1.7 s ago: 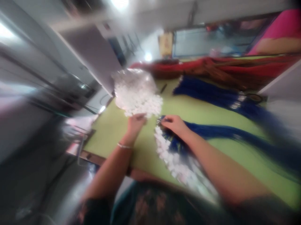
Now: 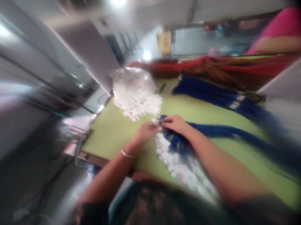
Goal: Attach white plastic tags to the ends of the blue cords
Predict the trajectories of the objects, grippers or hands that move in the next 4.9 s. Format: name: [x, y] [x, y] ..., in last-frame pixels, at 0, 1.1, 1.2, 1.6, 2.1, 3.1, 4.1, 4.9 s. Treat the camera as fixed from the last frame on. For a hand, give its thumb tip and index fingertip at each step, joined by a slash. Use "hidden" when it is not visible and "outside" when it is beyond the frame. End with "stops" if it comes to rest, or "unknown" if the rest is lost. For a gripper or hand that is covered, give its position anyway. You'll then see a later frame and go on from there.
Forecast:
white plastic tag: hidden [153, 120] [151, 119] [159, 124] [159, 123] [158, 123] [164, 141] hidden
left hand: [161, 132]/[160, 129] [153, 122]/[155, 120] [151, 121]/[153, 119] [157, 125]/[158, 121] [159, 125]/[159, 123] [158, 124]/[157, 123] [161, 136]/[164, 135] [158, 123]/[157, 121]

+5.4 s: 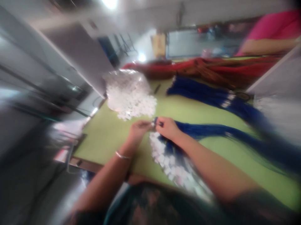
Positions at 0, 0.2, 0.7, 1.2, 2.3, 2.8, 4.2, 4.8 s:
white plastic tag: hidden hidden hidden [128, 116] [153, 124] [154, 125] hidden hidden
left hand: [154, 126]/[152, 125] [154, 127]/[153, 125] [157, 132]/[157, 130] [132, 117]/[128, 117] [154, 122]/[154, 125] [154, 122]/[153, 125] [149, 118]/[150, 117] [154, 123]/[153, 124]
right hand: [158, 126]/[159, 128] [157, 126]/[159, 128] [157, 122]/[159, 125] [157, 124]/[153, 122] [158, 125]/[158, 128] [157, 127]/[158, 130] [155, 122]/[156, 126] [157, 124]/[157, 126]

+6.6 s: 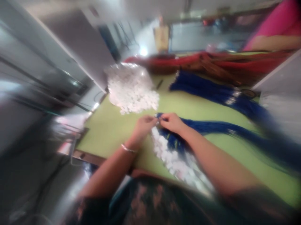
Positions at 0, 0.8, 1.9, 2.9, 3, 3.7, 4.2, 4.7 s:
white plastic tag: hidden [140, 108] [156, 117] [156, 119] [158, 120] [159, 122] hidden hidden
right hand: [161, 121]/[163, 125] [161, 116]/[161, 119] [161, 120]/[161, 122] [160, 122]/[161, 124] [159, 122]/[162, 125] [161, 118]/[163, 122] [161, 116]/[159, 115] [159, 118]/[159, 120]

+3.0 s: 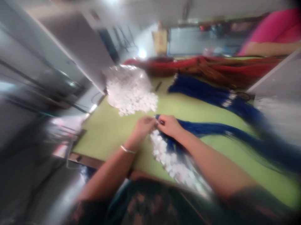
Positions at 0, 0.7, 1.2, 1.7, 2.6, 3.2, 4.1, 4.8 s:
white plastic tag: hidden hidden hidden hidden hidden hidden [133, 110] [152, 116]
left hand: [156, 120]/[155, 122] [160, 127]/[159, 126] [148, 122]/[149, 121] [149, 121]/[149, 119] [154, 119]/[153, 122] [155, 119]/[154, 121] [136, 111]/[132, 110] [153, 118]/[153, 114]
right hand: [157, 124]/[160, 127] [159, 119]/[161, 124] [160, 118]/[157, 117] [157, 120]/[158, 122] [160, 123]/[159, 126] [159, 123]/[161, 127] [161, 115]/[159, 113] [159, 118]/[160, 121]

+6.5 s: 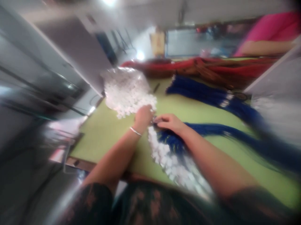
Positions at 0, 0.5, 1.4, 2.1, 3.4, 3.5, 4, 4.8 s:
white plastic tag: [152, 109] [150, 117] [153, 121] [156, 122] hidden hidden hidden hidden
white plastic tag: hidden hidden hidden hidden [140, 109] [140, 110] [152, 118] [155, 122]
left hand: [155, 112]/[153, 109] [150, 118]/[149, 114] [153, 120]/[154, 119] [156, 122]/[157, 121] [142, 111]/[141, 111] [140, 112]/[141, 112] [152, 118]/[151, 117] [155, 124]/[155, 122]
right hand: [157, 124]/[155, 122] [159, 121]/[160, 122] [158, 122]/[160, 126] [158, 123]/[161, 126] [159, 118]/[156, 117] [158, 119]/[157, 120] [159, 121]/[159, 125] [158, 125]/[160, 129]

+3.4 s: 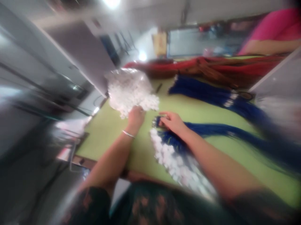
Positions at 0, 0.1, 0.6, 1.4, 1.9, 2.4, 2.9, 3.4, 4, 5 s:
white plastic tag: [142, 109] [143, 110] [155, 118] [158, 122] [158, 121] hidden hidden hidden hidden hidden
white plastic tag: hidden hidden hidden hidden hidden [154, 108] [151, 107] [156, 118] [158, 121] hidden
left hand: [144, 111]/[144, 111] [143, 112]/[144, 112] [155, 118]/[154, 117] [157, 124]/[158, 122] [157, 124]/[158, 122] [155, 111]/[155, 111] [150, 109]/[151, 107] [156, 119]/[155, 116] [159, 123]/[159, 122] [155, 146]/[161, 146]
right hand: [161, 118]/[159, 117] [160, 119]/[160, 120] [161, 121]/[161, 125] [160, 124]/[162, 129] [162, 124]/[162, 127] [160, 119]/[162, 122] [162, 123]/[162, 125] [163, 119]/[164, 125] [161, 123]/[161, 127] [159, 126]/[160, 123]

